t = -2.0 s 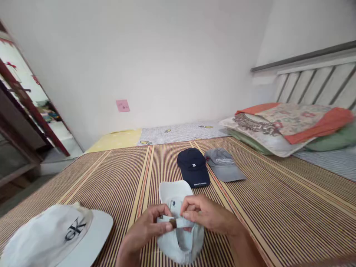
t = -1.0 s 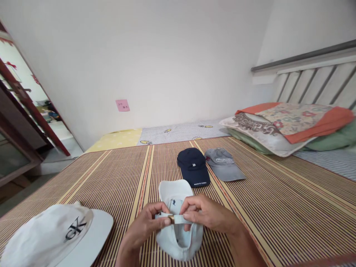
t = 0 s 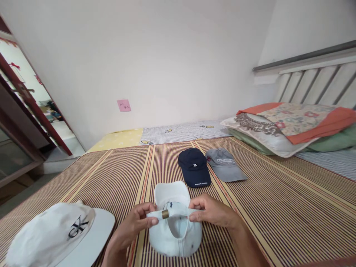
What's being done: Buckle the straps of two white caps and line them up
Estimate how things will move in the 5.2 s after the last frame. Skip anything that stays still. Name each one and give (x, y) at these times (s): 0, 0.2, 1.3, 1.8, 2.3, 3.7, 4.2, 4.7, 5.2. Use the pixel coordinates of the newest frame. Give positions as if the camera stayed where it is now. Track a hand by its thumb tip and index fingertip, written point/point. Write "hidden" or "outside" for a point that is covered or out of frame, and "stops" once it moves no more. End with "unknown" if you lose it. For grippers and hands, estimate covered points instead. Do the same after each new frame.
white cap with polo logo: (175, 222) (171, 225) (177, 222) (179, 216) (175, 215) (180, 215) (178, 215) (177, 215) (180, 213)
left hand: (158, 219)/(152, 221) (155, 216)/(149, 219) (150, 196)/(155, 196) (147, 192)/(157, 188) (150, 195)/(163, 190) (142, 197)/(158, 186) (140, 190)/(155, 180) (141, 191)/(156, 180) (145, 192)/(171, 185)
right hand: (187, 220)/(191, 221) (187, 227)/(191, 224) (220, 207)/(188, 191) (205, 178)/(180, 186) (201, 195)/(184, 195) (205, 176)/(187, 173) (208, 174)/(188, 170) (208, 172)/(185, 173) (203, 171)/(187, 172)

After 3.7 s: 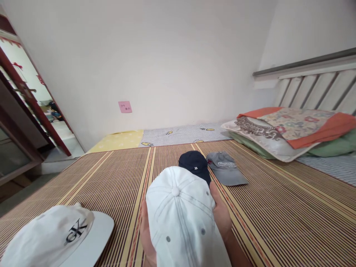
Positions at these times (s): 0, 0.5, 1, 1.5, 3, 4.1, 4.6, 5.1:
white cap with polo logo: (182, 220) (180, 220) (179, 220) (182, 218) (196, 211) (206, 212) (203, 212) (185, 209)
left hand: (143, 200)/(159, 189) (141, 193)/(157, 183) (142, 194)/(158, 184) (146, 195)/(173, 189) (176, 225)/(178, 204) (182, 227)/(187, 209) (180, 222)/(182, 208) (167, 214)/(168, 202)

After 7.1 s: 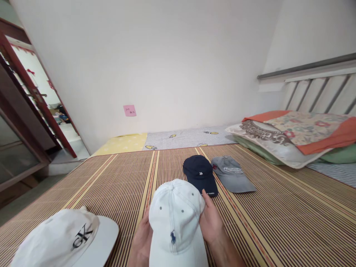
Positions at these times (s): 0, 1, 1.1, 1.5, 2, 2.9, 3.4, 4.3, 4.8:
white cap with polo logo: (176, 225) (173, 225) (173, 224) (172, 227) (171, 224) hidden hidden (160, 169) (163, 176)
left hand: (154, 206)/(166, 197) (139, 207)/(167, 200) (144, 204)/(167, 198) (152, 210)/(156, 202) (149, 209)/(150, 206) unknown
right hand: (200, 188)/(187, 188) (195, 190)/(182, 193) (196, 190)/(183, 192) (192, 193)/(182, 195) (194, 196)/(188, 199) (205, 222)/(202, 221) (202, 216)/(198, 218) (198, 212)/(193, 218) (198, 214)/(193, 219)

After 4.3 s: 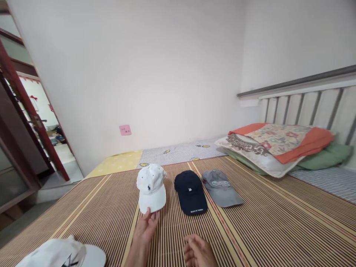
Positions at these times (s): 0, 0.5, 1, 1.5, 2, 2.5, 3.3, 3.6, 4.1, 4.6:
white cap with polo logo: (151, 188) (155, 196) stops
left hand: (152, 209)/(146, 201) (154, 215)/(150, 209) unknown
right hand: (185, 232)/(184, 240) (185, 233)/(184, 240) (185, 233)/(183, 241) (185, 236)/(184, 240) (203, 218)/(199, 215) (202, 214)/(199, 211) (229, 204)/(227, 202) (228, 203)/(226, 201) (225, 227)/(223, 225) (217, 253)/(214, 253)

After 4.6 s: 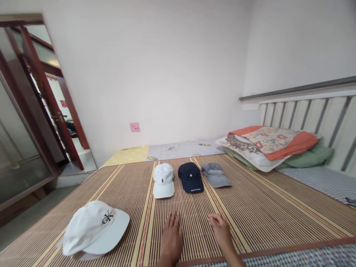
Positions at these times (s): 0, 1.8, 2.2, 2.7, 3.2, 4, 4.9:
white cap with CK logo: (95, 228) (102, 199) (160, 188) (183, 185) (185, 195) (188, 206) (190, 211)
left hand: (180, 228)/(179, 214) (114, 220)/(109, 217) (160, 216)/(153, 202) (181, 206)/(180, 199) (174, 200)/(176, 193) (176, 203)/(176, 204) (174, 194)/(173, 198)
right hand: (209, 216)/(208, 218) (191, 244)/(192, 250) (190, 240)/(194, 250) (207, 179)/(197, 179) (196, 181)/(192, 176) (194, 192)/(195, 200) (197, 201)/(195, 194)

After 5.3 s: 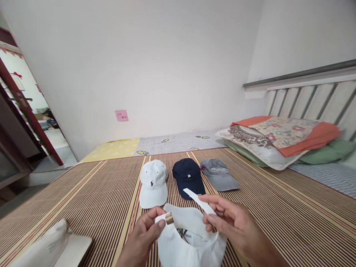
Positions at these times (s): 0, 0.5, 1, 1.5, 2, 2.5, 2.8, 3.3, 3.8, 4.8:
white cap with CK logo: (189, 240) (187, 240) (174, 243) (173, 243) (177, 244) (183, 250) (186, 255) (180, 250) (183, 252) (185, 257)
left hand: (166, 219)/(168, 221) (164, 222)/(164, 226) (158, 225)/(155, 232) (157, 226)/(155, 233) (158, 226)/(161, 236) (176, 227)/(170, 240) (166, 224)/(176, 227) (158, 220)/(158, 228) (167, 227)/(166, 228) (170, 239)/(171, 231)
right hand: (205, 213)/(197, 200) (201, 209)/(196, 214) (176, 224)/(178, 236) (176, 224)/(178, 237) (175, 232)/(179, 243) (175, 235)/(175, 228) (176, 230)/(178, 227) (192, 239)/(189, 239) (180, 232)/(176, 230) (179, 234)/(179, 236)

